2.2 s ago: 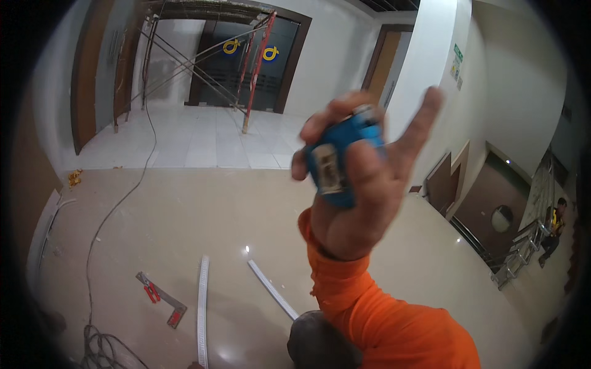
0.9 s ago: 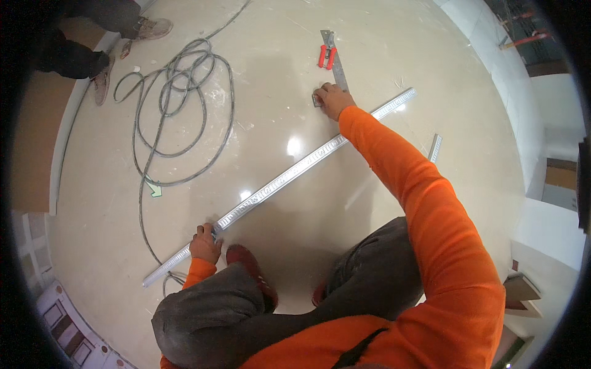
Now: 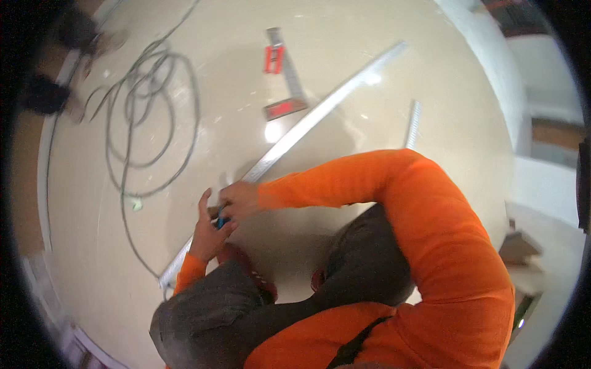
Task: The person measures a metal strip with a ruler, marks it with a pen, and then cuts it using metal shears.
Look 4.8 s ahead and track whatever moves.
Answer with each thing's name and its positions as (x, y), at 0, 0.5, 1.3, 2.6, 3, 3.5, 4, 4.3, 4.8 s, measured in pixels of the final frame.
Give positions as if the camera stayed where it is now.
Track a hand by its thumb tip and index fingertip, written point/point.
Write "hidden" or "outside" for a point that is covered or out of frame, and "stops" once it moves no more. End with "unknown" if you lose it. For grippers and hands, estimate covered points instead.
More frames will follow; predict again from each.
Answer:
blue tape measure: (221, 220) (185, 251) (179, 256) (179, 241) (182, 240) (199, 219) (245, 201) (249, 189) (258, 163)
red-handled metal shears: (274, 54) (274, 54) (274, 54) (274, 54) (267, 64) (275, 83) (249, 141) (258, 139) (258, 141)
left hand: (230, 223)/(213, 195) (183, 249)/(184, 244) (178, 253)/(175, 258) (184, 237)/(181, 239) (186, 236)/(188, 232) (204, 217)/(203, 212) (250, 196)/(244, 197) (256, 193)/(249, 196) (272, 161)/(268, 164)
right hand: (226, 211)/(230, 203) (305, 67)/(300, 66) (357, 73)/(353, 78) (273, 86)/(269, 80) (277, 85)/(267, 76) (284, 88)/(282, 82) (246, 128)/(246, 135) (253, 125)/(255, 132) (251, 115)/(252, 127)

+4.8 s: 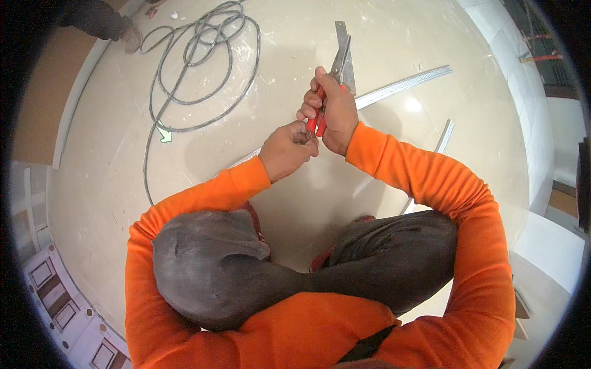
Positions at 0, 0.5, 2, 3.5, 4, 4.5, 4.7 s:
blue tape measure: (303, 137) (288, 130) (205, 194) (267, 155) (268, 154) (268, 157) (268, 160)
red-handled metal shears: (329, 92) (326, 86) (420, 81) (397, 116) (397, 116) (359, 113) (331, 117)
left hand: (322, 139)/(313, 144) (312, 136)/(300, 128) (196, 204)/(197, 206) (280, 144)/(279, 152) (282, 144)/(282, 151) (283, 148)/(277, 155) (280, 150)/(276, 157)
right hand: (315, 74)/(311, 90) (318, 71)/(299, 76) (427, 64)/(426, 68) (395, 120)/(399, 118) (395, 120)/(400, 117) (360, 114)/(355, 102) (337, 119)/(330, 110)

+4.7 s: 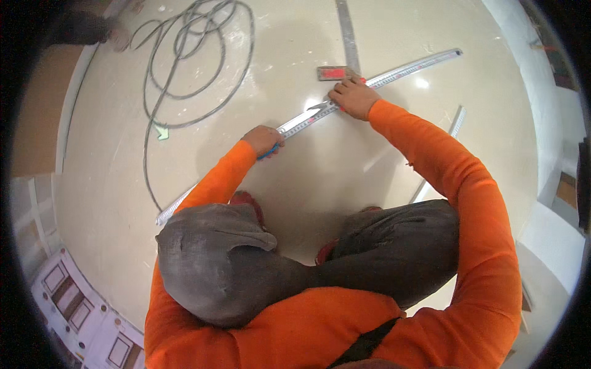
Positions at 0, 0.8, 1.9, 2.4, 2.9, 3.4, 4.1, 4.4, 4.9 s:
blue tape measure: (270, 150) (210, 181) stops
red-handled metal shears: (334, 103) (379, 82) (384, 114) (380, 113) (384, 116) stops
left hand: (282, 139)/(277, 147) (219, 172)/(212, 180) (218, 175)/(215, 183) stops
right hand: (341, 105)/(333, 95) (389, 85)/(380, 75) (382, 122)/(381, 120) (378, 117)/(379, 119) (380, 117)/(382, 121) (379, 117)/(383, 120) (382, 118)/(385, 122) (383, 122)/(385, 125) (380, 118)/(383, 119)

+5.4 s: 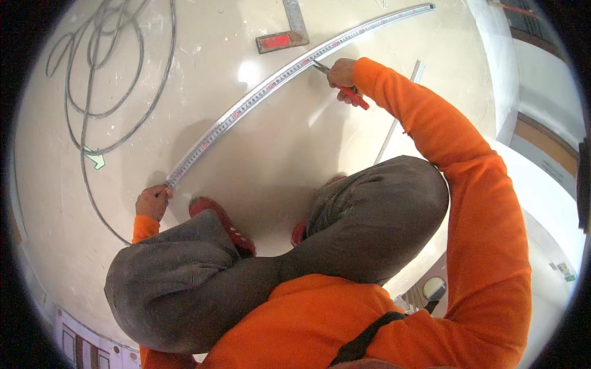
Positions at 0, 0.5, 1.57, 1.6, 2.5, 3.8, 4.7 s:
blue tape measure: (165, 196) (167, 198) (156, 204) (154, 205) (168, 166) (155, 183) (155, 183)
red-handled metal shears: (337, 78) (339, 79) (336, 89) (337, 90) (363, 106) outside outside
left hand: (168, 189)/(167, 195) (169, 191)/(168, 197) (164, 189)/(166, 195) (163, 187)/(166, 193) (170, 145)/(172, 147) (81, 55)/(85, 29) unknown
right hand: (332, 82)/(336, 86) (331, 81)/(340, 89) (332, 97)/(331, 95) (334, 98)/(333, 96) (360, 119)/(359, 111) outside outside

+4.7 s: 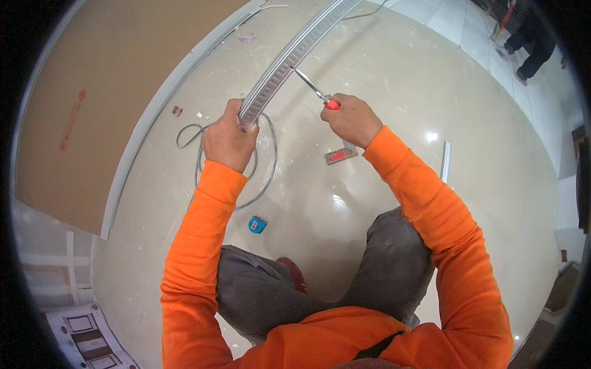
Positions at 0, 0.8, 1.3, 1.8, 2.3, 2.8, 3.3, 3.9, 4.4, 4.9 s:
long silver metal strip: (266, 90) (274, 89) (269, 95) (261, 101) (265, 95) (269, 97) (268, 96) (262, 102) (256, 87) (264, 105)
red-handled metal shears: (328, 101) (331, 99) (325, 104) (322, 110) (319, 105) (322, 104) (324, 103) (310, 108) (307, 122) (310, 118)
left hand: (256, 120)/(242, 111) (268, 120)/(248, 113) (266, 128)/(257, 130) (257, 132)/(248, 136) (267, 128)/(255, 138) (269, 129)/(259, 138) (266, 126)/(254, 126) (273, 129)/(266, 129) (259, 118)/(253, 127) (276, 119)/(267, 134)
right hand: (328, 113)/(331, 120) (321, 102)/(334, 111) (317, 103)/(330, 114) (322, 122)/(330, 125) (319, 116)/(325, 119) (323, 115)/(327, 117) (315, 108)/(328, 112) (305, 116)/(316, 119) (310, 134)/(316, 128) (308, 132)/(314, 125)

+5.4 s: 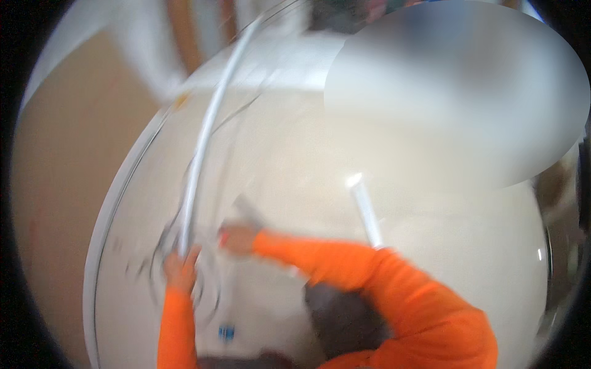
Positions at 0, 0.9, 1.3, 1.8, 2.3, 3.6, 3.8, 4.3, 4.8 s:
long silver metal strip: (187, 217) (197, 226) (194, 234) (191, 235) (187, 237) (182, 233) (184, 232) (191, 229) (191, 229)
left hand: (195, 247)/(191, 252) (203, 246)/(194, 243) (204, 248)/(197, 249) (201, 248)/(193, 248) (200, 250)/(197, 251) (190, 249)/(183, 246) (192, 251)/(183, 246) (194, 248)/(184, 239) (193, 247)/(183, 239)
right hand: (224, 251)/(225, 244) (235, 244)/(237, 237) (232, 243)/(239, 238) (227, 241)/(237, 240) (227, 239)/(235, 235) (229, 245)/(234, 242) (228, 248)/(234, 245) (238, 246)/(242, 243) (239, 249)/(238, 246)

